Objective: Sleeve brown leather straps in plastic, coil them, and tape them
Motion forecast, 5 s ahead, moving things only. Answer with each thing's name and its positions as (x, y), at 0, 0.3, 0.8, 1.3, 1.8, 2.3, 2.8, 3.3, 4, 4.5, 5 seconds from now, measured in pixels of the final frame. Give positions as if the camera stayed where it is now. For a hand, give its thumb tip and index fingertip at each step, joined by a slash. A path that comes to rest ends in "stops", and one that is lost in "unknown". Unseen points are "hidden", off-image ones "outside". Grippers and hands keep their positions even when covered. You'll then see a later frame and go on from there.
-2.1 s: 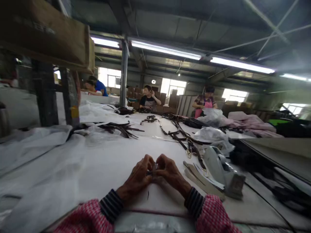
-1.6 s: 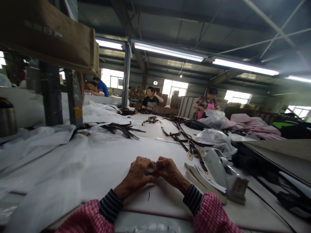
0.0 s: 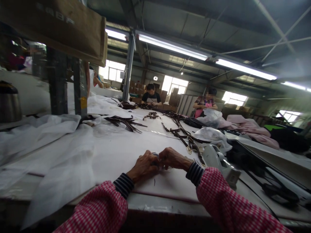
coiled strap in plastic sleeve: (155, 156) (155, 155) (155, 155) (158, 159) (159, 161) (158, 161) (160, 160) (158, 160) (158, 160) (159, 159) (158, 155)
left hand: (158, 169)/(160, 167) (160, 170)/(160, 168) (161, 166)/(162, 166) (161, 167)/(159, 167) (159, 169)/(159, 166) (159, 169)/(159, 165) (161, 166)/(159, 165) (160, 166)/(158, 164) (160, 165)/(159, 164) (160, 164)/(159, 164) (160, 159)/(159, 160)
right hand: (161, 164)/(161, 166) (162, 163)/(160, 167) (162, 162)/(157, 163) (165, 174)/(157, 167) (165, 181)/(159, 170) (166, 182)/(159, 170) (219, 170)/(213, 167) (234, 165)/(233, 170) (239, 164)/(237, 167) (238, 170)/(238, 174) (240, 179)/(243, 186)

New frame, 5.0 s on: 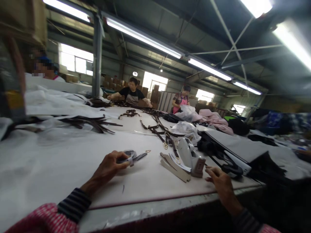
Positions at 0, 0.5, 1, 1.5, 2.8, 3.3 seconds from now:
coiled strap in plastic sleeve: (129, 157) (126, 152) (127, 151) (128, 151) (116, 153) (113, 157)
left hand: (130, 162)/(130, 162) (126, 155)/(126, 156) (127, 155)/(127, 155) (128, 156)/(126, 157) (114, 146)/(115, 152) (121, 156)/(116, 160)
right hand: (205, 167)/(207, 172) (134, 157)/(137, 166) (127, 154)/(132, 161) (128, 154)/(133, 162) (124, 148)/(126, 151) (124, 156)/(119, 157)

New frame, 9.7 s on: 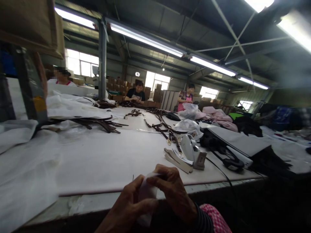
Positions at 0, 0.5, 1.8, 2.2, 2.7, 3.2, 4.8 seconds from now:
translucent plastic sleeve: (147, 194) (151, 169) (145, 154) (132, 159) (126, 215) outside outside
brown leather strap with gold clasps: hidden hidden hidden (153, 163) (148, 167) (151, 178) (157, 153)
left hand: (157, 199)/(153, 188) (159, 170)/(158, 177) (147, 149)/(150, 155) (136, 152)/(139, 157) (130, 207)/(129, 221) outside outside
right hand: (147, 178)/(154, 186) (150, 159)/(159, 164) unknown

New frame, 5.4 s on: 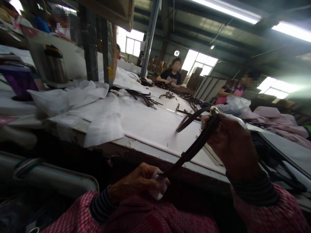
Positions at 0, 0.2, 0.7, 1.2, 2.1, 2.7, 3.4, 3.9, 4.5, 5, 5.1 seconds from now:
translucent plastic sleeve: (158, 186) (168, 189) (174, 187) (196, 195) (179, 217) (167, 207) (181, 194) (183, 180) (178, 175) (168, 183) (167, 179)
brown leather strap with gold clasps: (204, 135) (210, 130) (222, 141) (239, 149) (203, 183) (205, 186) (238, 161) (245, 151) (250, 141) (235, 145) (233, 141)
left hand: (164, 189)/(168, 186) (176, 176)/(178, 181) (195, 182)/(185, 171) (221, 190)/(207, 172) (178, 172)/(190, 190) (169, 210)/(172, 209) (179, 197)/(177, 182) (183, 178)/(180, 177) (179, 167)/(174, 171) (176, 167)/(169, 171) (174, 163)/(167, 168)
right hand: (218, 112)/(214, 116) (230, 110)/(229, 115) (242, 124)/(239, 128) (268, 129)/(265, 134) (209, 175)/(201, 171) (210, 182)/(204, 177) (257, 153)/(253, 147) (275, 140)/(269, 134) (276, 127)/(261, 120) (258, 134)/(248, 126) (253, 131)/(247, 123)

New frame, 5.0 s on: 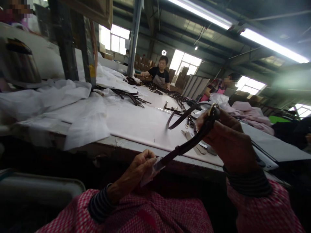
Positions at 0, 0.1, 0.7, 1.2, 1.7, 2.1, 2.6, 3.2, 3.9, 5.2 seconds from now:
translucent plastic sleeve: (152, 173) (151, 170) (147, 171) (150, 171) (149, 169) (157, 169) (159, 170) (158, 178) (160, 170) (160, 176)
brown leather strap with gold clasps: (202, 132) (201, 129) (199, 129) (191, 126) (181, 136) (186, 138) (183, 143) (186, 149) (174, 150) (200, 140)
left hand: (158, 157)/(154, 163) (157, 155)/(151, 161) (150, 154)/(148, 159) (152, 156)/(148, 163) (157, 151)/(151, 158) (157, 157)/(153, 163) (162, 155)/(157, 161) (164, 163)/(159, 168) (172, 168)/(169, 163) (170, 192)/(164, 187)
right hand: (212, 120)/(208, 115) (211, 119)/(208, 113) (206, 120)/(207, 118) (201, 116)/(199, 112) (188, 127)/(185, 124) (194, 128)/(192, 126) (188, 139)/(186, 136) (192, 148)/(187, 144) (175, 159)/(172, 154) (186, 162)/(186, 162)

